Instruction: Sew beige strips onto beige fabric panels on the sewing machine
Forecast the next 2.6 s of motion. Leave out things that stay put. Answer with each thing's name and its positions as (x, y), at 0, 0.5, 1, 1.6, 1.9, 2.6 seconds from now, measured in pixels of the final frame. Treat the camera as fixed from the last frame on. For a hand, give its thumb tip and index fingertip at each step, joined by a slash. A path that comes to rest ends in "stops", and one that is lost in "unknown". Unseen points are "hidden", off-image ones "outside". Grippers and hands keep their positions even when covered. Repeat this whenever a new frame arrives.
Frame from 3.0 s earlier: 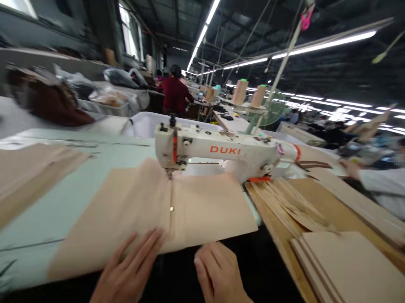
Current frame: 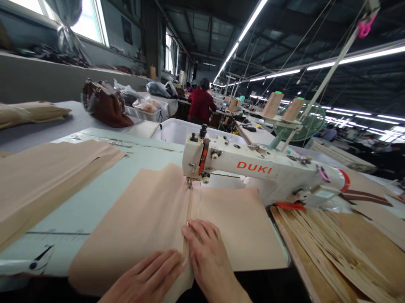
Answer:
beige fabric panel with zipper: (187, 229) (186, 214) (184, 199) (186, 194) (186, 194) (184, 184)
right hand: (195, 244)/(182, 228) (191, 224)/(183, 212) (198, 208)/(185, 198) (196, 190)/(194, 189) (198, 184)/(196, 182) (201, 190)/(195, 189)

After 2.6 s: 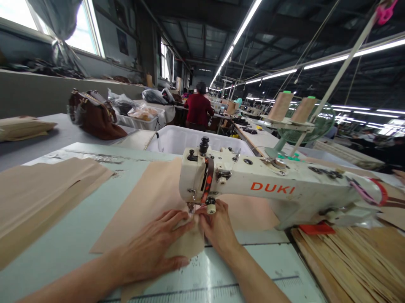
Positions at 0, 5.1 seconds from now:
beige fabric panel with zipper: (184, 210) (215, 213)
left hand: (184, 264)/(197, 225) (183, 216)/(189, 217)

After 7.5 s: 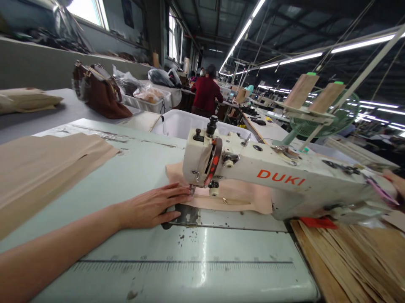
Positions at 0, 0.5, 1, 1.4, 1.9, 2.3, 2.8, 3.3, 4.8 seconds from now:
beige fabric panel with zipper: (221, 195) (221, 195) (222, 195) (224, 191) (225, 193) (223, 192) (225, 191) (237, 280) outside
left hand: (180, 215)/(196, 198) (178, 220)/(195, 198) (176, 221)/(194, 205) (175, 219)/(196, 203) (175, 218)/(195, 201) (176, 216)/(197, 198) (174, 221)/(188, 205) outside outside

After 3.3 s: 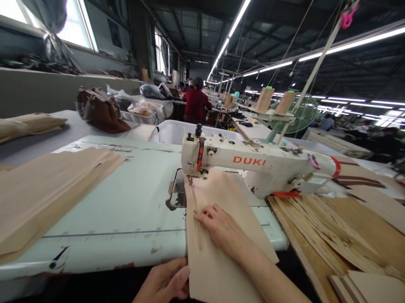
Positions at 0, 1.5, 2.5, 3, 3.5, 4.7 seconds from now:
beige fabric panel with zipper: (225, 231) (220, 244) (225, 225) (221, 217) (217, 212) (216, 209)
left hand: (194, 262)/(199, 276) (186, 248)/(193, 264) (197, 210)/(185, 226) (189, 214)/(195, 196) (188, 218)/(193, 194) (185, 219)/(193, 191)
right hand: (205, 223)/(196, 219) (186, 295)/(187, 254) (200, 254)/(190, 250) unknown

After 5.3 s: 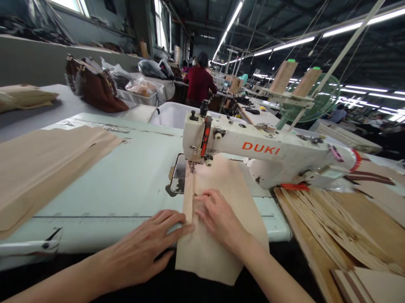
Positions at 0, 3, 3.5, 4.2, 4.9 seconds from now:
beige fabric panel with zipper: (221, 215) (215, 200) (221, 199) (220, 187) (219, 181)
left hand: (167, 247)/(196, 230) (178, 227)/(192, 199) (181, 202)/(192, 206) (173, 213)/(192, 198) (180, 203)/(194, 180)
right hand: (197, 214)/(196, 203) (198, 167)/(196, 167) (199, 208)/(194, 203) (198, 203)/(190, 195) (200, 186)/(193, 178)

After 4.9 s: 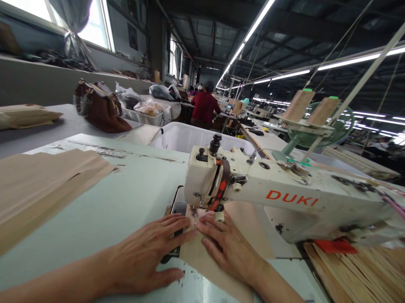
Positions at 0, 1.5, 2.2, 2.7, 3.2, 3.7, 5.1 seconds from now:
beige fabric panel with zipper: (231, 236) (230, 230) (219, 264) (221, 277) (220, 258) (217, 261) (155, 156)
left hand: (175, 274)/(197, 233) (187, 259)/(203, 222) (184, 237)/(194, 225) (184, 259)/(197, 226) (183, 255)/(197, 222) (183, 250)/(197, 219) (162, 222)/(169, 213)
right hand: (206, 242)/(195, 227) (211, 226)/(205, 214) (211, 241)/(218, 240) (205, 237)/(197, 220) (204, 233)/(197, 215) (204, 231)/(197, 213) unknown

